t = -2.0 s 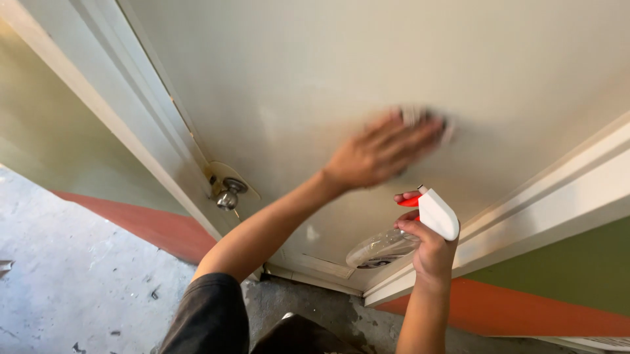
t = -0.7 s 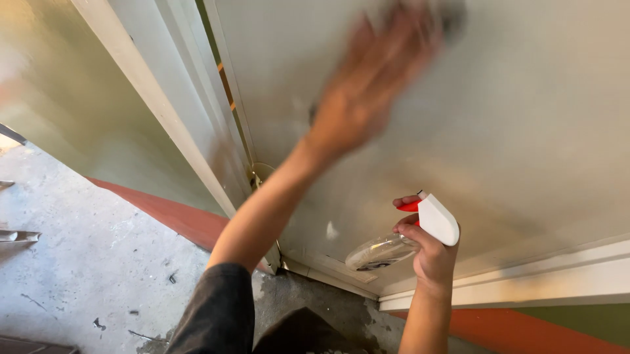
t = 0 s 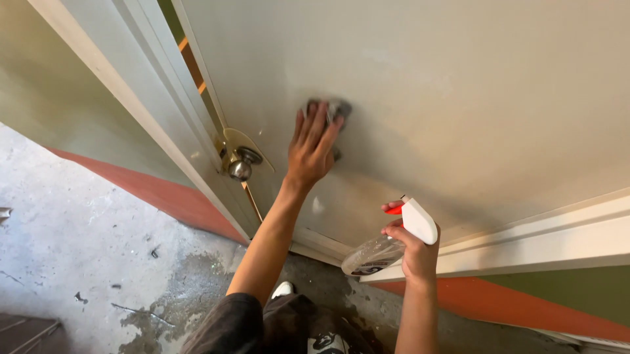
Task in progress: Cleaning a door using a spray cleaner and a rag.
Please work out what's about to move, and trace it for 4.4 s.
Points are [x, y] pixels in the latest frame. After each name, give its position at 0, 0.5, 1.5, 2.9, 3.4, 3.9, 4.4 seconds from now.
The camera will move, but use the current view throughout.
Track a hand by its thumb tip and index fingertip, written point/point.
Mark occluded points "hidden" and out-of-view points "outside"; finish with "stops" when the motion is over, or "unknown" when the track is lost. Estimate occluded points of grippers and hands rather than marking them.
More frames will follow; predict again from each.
clear spray bottle with white head and red trigger: [394, 244] [426, 257] [447, 274] [414, 274] [434, 289] [398, 272] [385, 270]
gray cleaning rag: [328, 118] [390, 181] [308, 156] [325, 204] [409, 238] [312, 198] [275, 197]
left hand: [317, 132]/[328, 113] [378, 194]/[397, 186] [317, 167]/[313, 152] [330, 202]/[320, 201] [402, 241]/[412, 234] [309, 200]/[306, 190] [281, 199]/[275, 199]
right hand: [391, 229]/[393, 204] [430, 243]/[438, 215] [449, 258]/[459, 231] [413, 260]/[416, 232] [434, 274]/[440, 247] [396, 258]/[400, 230] [384, 256]/[388, 228]

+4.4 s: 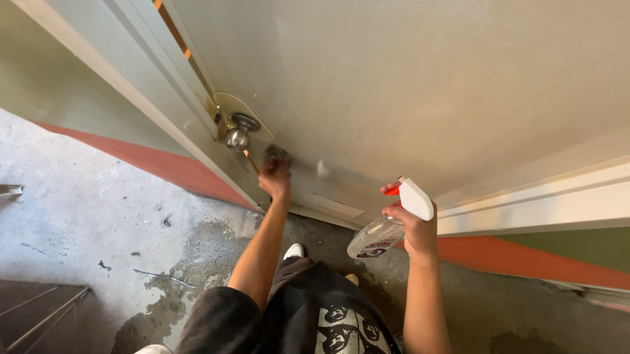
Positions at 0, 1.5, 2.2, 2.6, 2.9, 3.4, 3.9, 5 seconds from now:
clear spray bottle with white head and red trigger: [393, 222] [532, 264] [555, 281] [553, 261] [573, 255] outside [617, 286] [568, 242]
gray cleaning rag: [277, 157] [542, 181] [475, 221] outside outside outside outside outside
left hand: [283, 159]/[277, 159] [533, 181]/[573, 175] [462, 226]/[479, 217] outside [607, 162]/outside outside outside [596, 78]/outside
right hand: [392, 208]/[396, 180] [542, 258]/[569, 230] [569, 273]/[592, 244] [567, 254]/[596, 226] [592, 244]/outside outside outside [598, 240]/outside

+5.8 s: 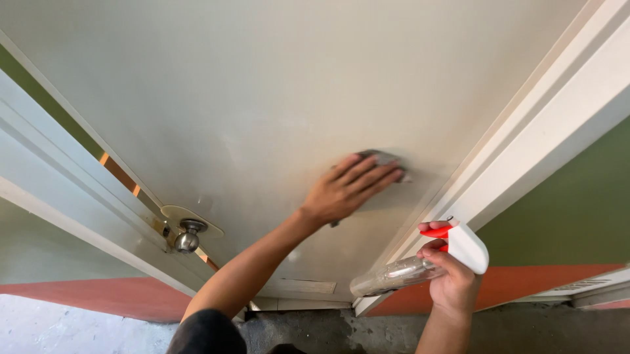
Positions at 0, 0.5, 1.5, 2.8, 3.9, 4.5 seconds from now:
clear spray bottle with white head and red trigger: [423, 265] [383, 250] [462, 285] [427, 268] [300, 263] [305, 265]
gray cleaning rag: [379, 167] [312, 156] [400, 183] [270, 208] [207, 206] [242, 211]
left hand: [366, 180]/[395, 167] [303, 178]/[323, 155] [387, 202]/[413, 184] [264, 201]/[243, 190] [208, 207]/[186, 198] [230, 214]/[224, 195]
right hand: [434, 250]/[445, 220] [400, 226]/[412, 195] [468, 267]/[479, 241] [425, 251]/[423, 223] [301, 245]/[306, 219] [305, 249]/[308, 225]

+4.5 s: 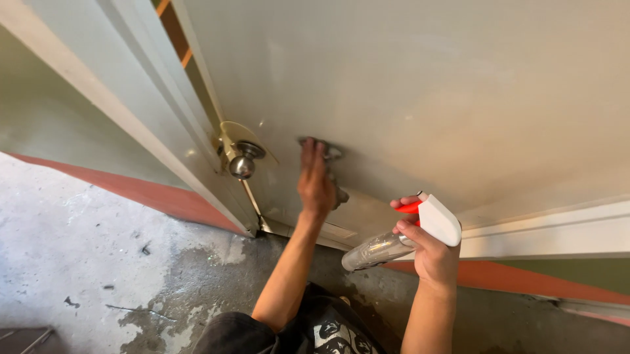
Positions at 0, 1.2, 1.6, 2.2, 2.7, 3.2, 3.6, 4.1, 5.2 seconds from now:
clear spray bottle with white head and red trigger: [404, 239] [496, 261] [473, 245] [523, 274] [494, 259] [493, 265] [498, 270] [535, 267] [573, 275]
gray cleaning rag: [328, 164] [384, 163] [402, 158] [515, 174] [524, 128] [515, 93] [525, 177] [558, 102] outside
left hand: [313, 164]/[315, 143] [386, 161]/[379, 151] [405, 161]/[395, 151] [505, 174]/[533, 172] [505, 150]/[539, 132] [507, 81]/[563, 45] [515, 185]/[562, 175] [572, 36]/[584, 19] outside
right hand: [406, 223]/[413, 199] [499, 244]/[511, 220] [474, 230]/[485, 204] [524, 259]/[532, 237] [498, 245]/[506, 220] [495, 249]/[509, 225] [501, 252]/[510, 228] [556, 255]/[584, 231] [593, 268]/[624, 247]

